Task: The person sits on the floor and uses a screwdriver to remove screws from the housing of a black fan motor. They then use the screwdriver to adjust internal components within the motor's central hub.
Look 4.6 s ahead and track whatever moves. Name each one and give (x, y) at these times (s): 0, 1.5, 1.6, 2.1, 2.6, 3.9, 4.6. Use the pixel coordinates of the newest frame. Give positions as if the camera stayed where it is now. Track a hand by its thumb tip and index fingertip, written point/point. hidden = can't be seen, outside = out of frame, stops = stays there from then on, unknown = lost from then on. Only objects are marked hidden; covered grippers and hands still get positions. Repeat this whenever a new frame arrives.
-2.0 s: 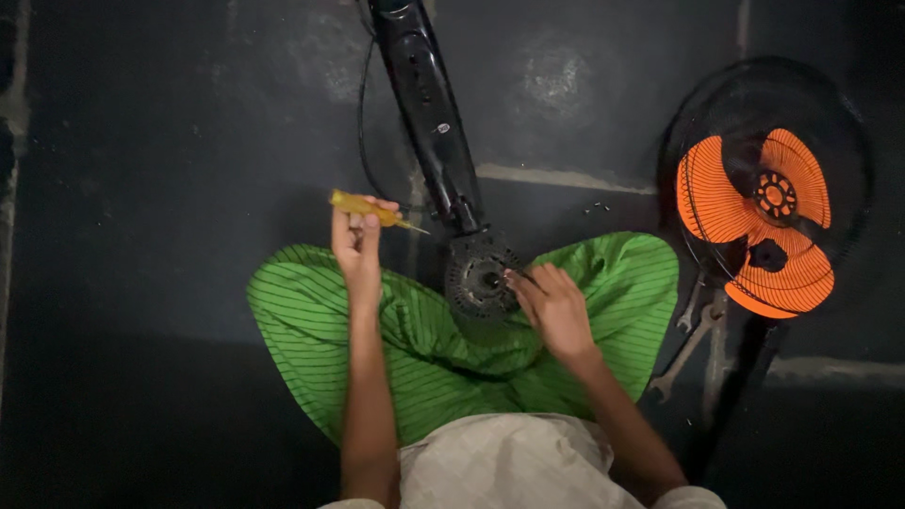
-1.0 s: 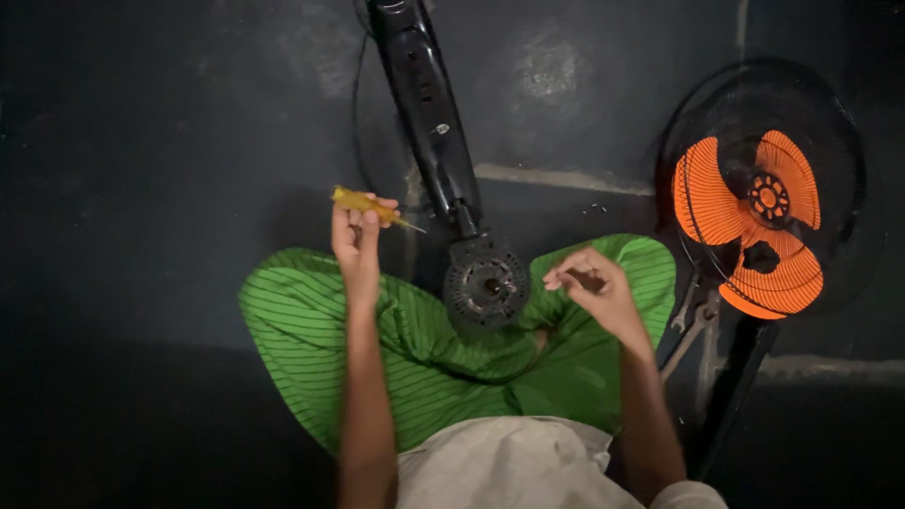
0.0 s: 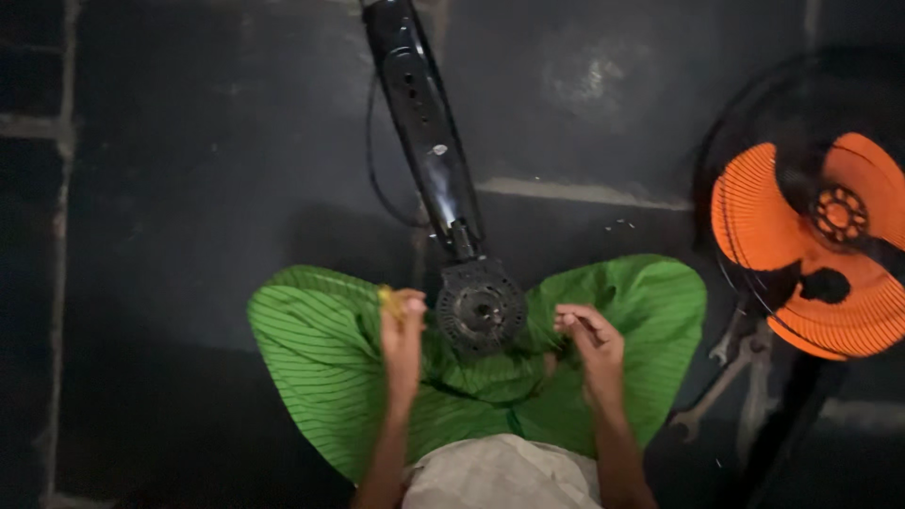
yellow-handled screwdriver: (390, 303) (401, 189) (403, 189) (392, 202) (411, 296) (416, 289) (420, 294)
left hand: (412, 300)/(417, 295) (440, 190)/(418, 187) (442, 187)/(421, 187) (425, 193)/(405, 192) (441, 298)/(432, 288) (424, 283)/(428, 284) (430, 284)/(432, 285)
right hand: (570, 319)/(561, 311) (472, 269)/(479, 255) (470, 266)/(475, 255) (501, 262)/(494, 254) (493, 315)/(501, 294) (479, 325)/(474, 315) (485, 321)/(472, 311)

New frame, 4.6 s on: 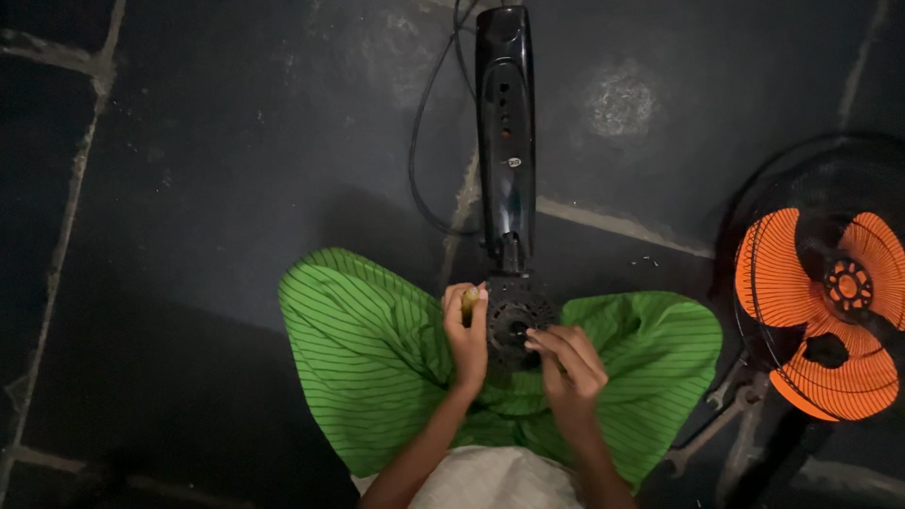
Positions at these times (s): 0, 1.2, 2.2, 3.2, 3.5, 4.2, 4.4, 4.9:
yellow-handled screwdriver: (470, 301) (469, 296) (501, 375) (509, 378) (510, 377) (509, 379) (510, 382) (512, 365)
left hand: (482, 294)/(482, 294) (493, 292)/(481, 294) (520, 347)/(529, 328) (518, 346)/(526, 333) (519, 344)/(527, 333) (522, 346)/(528, 335) (523, 348)/(529, 337) (528, 340)/(529, 328)
right hand: (543, 339)/(536, 329) (539, 340)/(532, 327) (599, 346)/(601, 331) (563, 350)/(562, 329) (554, 347)/(556, 329) (546, 334)/(555, 316) (543, 336)/(563, 310) (562, 340)/(574, 319)

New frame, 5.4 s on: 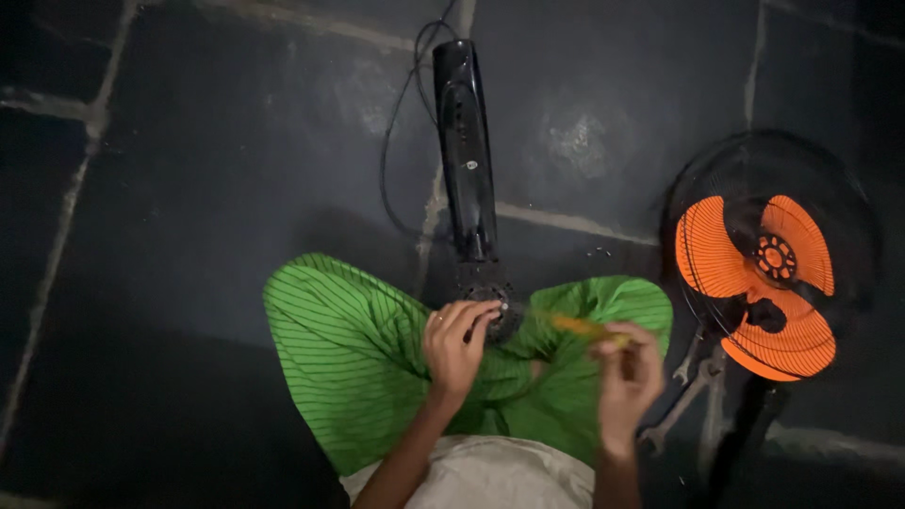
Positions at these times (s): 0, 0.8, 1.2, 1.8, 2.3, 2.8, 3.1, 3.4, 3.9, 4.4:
yellow-handled screwdriver: (577, 327) (570, 326) (580, 326) (572, 328) hidden hidden hidden hidden hidden (589, 308)
left hand: (488, 315)/(490, 304) (474, 311)/(496, 300) (457, 317)/(502, 303) (475, 337)/(503, 309) (478, 334)/(505, 310) (473, 260)/(484, 242) (478, 259)/(494, 253) (476, 264)/(491, 257) stops
right hand: (604, 339)/(609, 328) (579, 330)/(596, 323) (595, 332)/(609, 323) (585, 336)/(602, 325) (557, 299)/(548, 285) (500, 317)/(504, 304) (500, 314)/(502, 301) (501, 317)/(502, 302) (506, 320)/(508, 302) (603, 316)/(606, 300)

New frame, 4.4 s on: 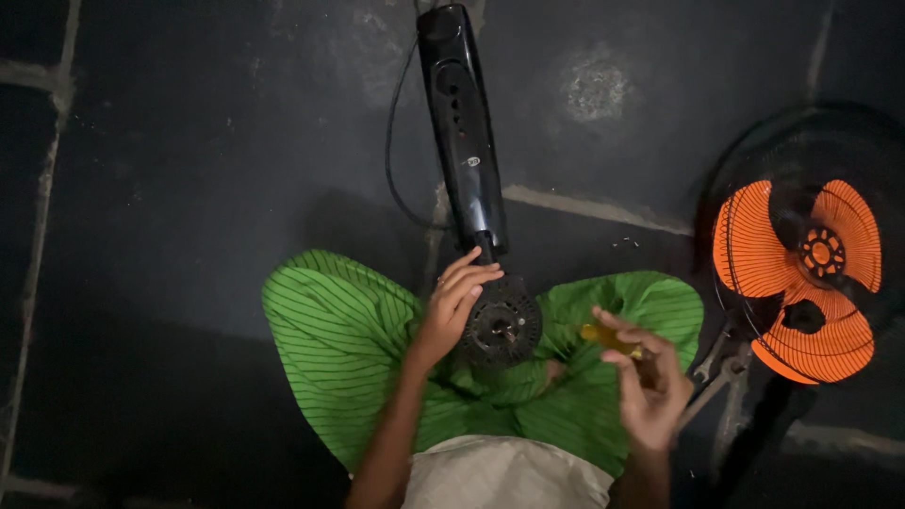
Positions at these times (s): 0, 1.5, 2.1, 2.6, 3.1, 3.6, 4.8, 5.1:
yellow-handled screwdriver: (602, 336) (550, 330) (542, 332) (546, 327) (550, 323) (542, 324) (545, 326) (561, 332)
right hand: (618, 346)/(622, 329) (590, 359)/(561, 325) (574, 360)/(549, 335) (568, 338)/(561, 313) (588, 345)/(562, 333) (573, 348)/(556, 330) (568, 350)/(541, 333) (547, 331)/(556, 315)

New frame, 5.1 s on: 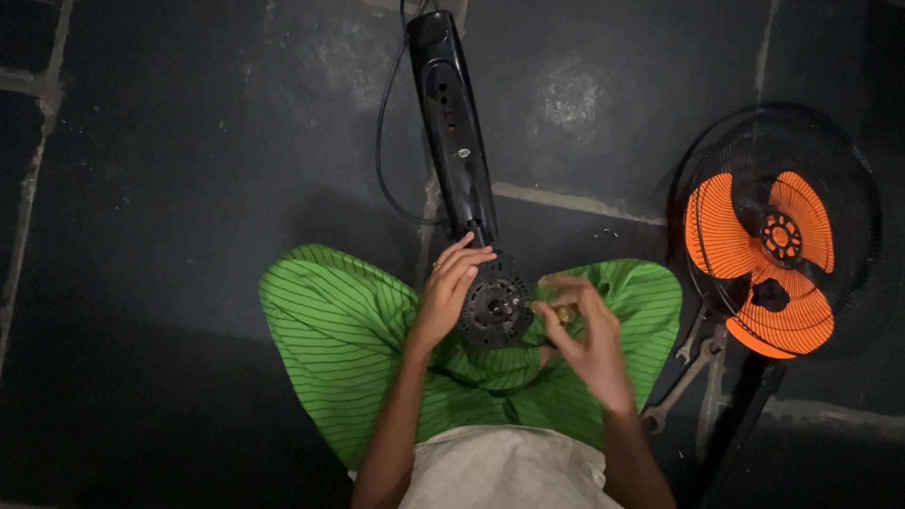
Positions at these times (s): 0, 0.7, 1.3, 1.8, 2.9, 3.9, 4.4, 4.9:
yellow-handled screwdriver: (554, 311) (551, 302) (554, 301) (541, 305) (534, 301) (546, 306) (541, 301) (553, 291)
right hand: (541, 312)/(549, 295) (539, 306)/(542, 284) (532, 305)/(539, 289) (549, 315)/(542, 297) (550, 318)/(533, 299) (534, 313)/(543, 296) (538, 298)/(528, 291) (529, 290)/(540, 277)

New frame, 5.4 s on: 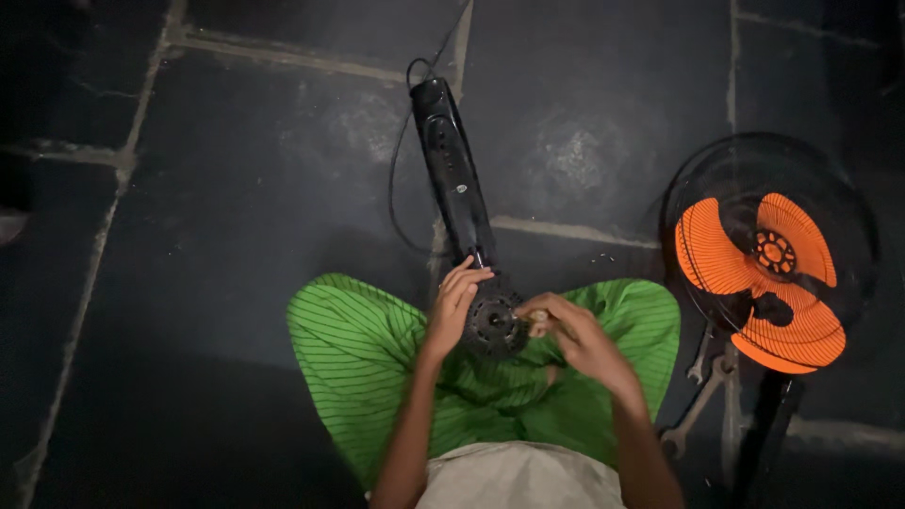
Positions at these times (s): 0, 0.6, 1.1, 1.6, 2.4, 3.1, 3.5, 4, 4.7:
yellow-handled screwdriver: (534, 321) (538, 309) (603, 297) (631, 262) (594, 275) (531, 302) (541, 296) (538, 298) (525, 289)
left hand: (475, 283)/(488, 275) (476, 282)/(490, 275) (473, 285)/(487, 278) (469, 290)/(485, 281) (471, 287)/(487, 279) (479, 292)/(488, 276) (475, 296)/(466, 269) (468, 293)/(469, 287) (464, 294)/(469, 287)
right hand: (540, 324)/(530, 316) (528, 321)/(524, 301) (609, 269)/(601, 275) (609, 251)/(604, 249) (583, 276)/(586, 268) (518, 298)/(514, 285) (525, 287)/(525, 283) (523, 283)/(521, 278) (532, 278)/(527, 275)

